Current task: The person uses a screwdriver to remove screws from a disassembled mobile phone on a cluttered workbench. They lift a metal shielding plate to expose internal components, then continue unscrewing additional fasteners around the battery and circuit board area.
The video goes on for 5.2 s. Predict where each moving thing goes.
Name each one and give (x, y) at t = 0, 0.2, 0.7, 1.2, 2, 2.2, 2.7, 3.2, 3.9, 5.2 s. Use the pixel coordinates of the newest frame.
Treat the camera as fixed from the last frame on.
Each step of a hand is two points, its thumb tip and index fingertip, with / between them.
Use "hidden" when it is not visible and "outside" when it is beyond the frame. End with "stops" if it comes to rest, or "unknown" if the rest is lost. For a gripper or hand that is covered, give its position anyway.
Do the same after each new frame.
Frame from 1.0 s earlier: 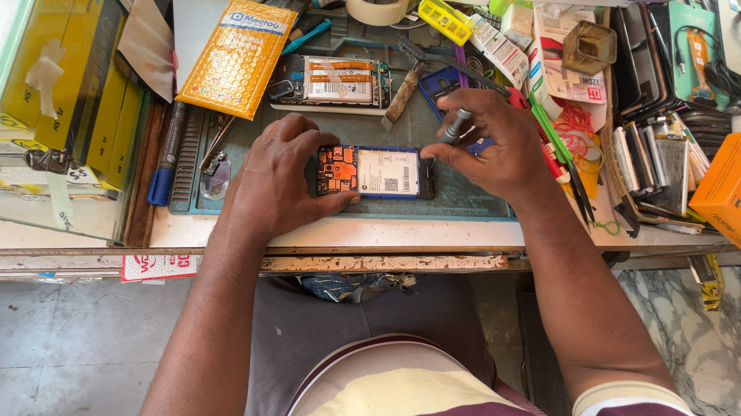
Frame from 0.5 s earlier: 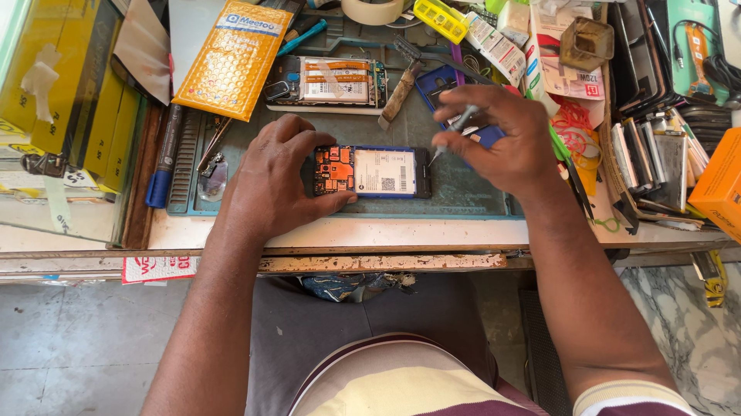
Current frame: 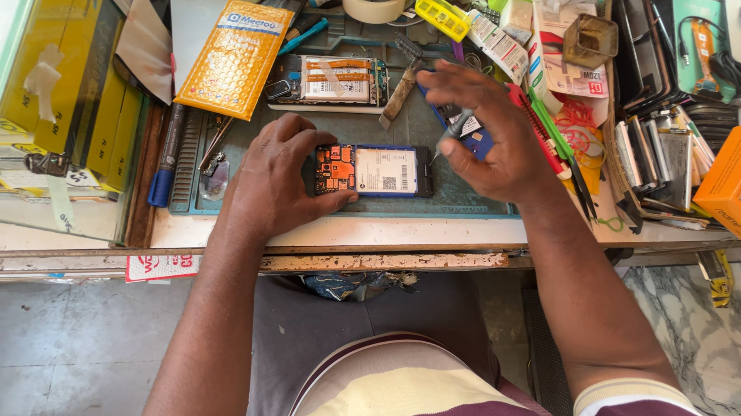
gray precision screwdriver: (454, 129) (455, 129) (452, 128) (452, 128) (458, 118) (479, 104) (507, 90) (487, 103) (440, 139) (441, 131)
right hand: (442, 144)/(434, 103) (443, 145)/(433, 86) (450, 138)/(436, 78) (432, 147)/(439, 79) (452, 138)/(466, 64) (465, 122)/(489, 52) (494, 84)/(522, 55) (471, 101)/(492, 81) (423, 155)/(429, 113) (438, 142)/(421, 95)

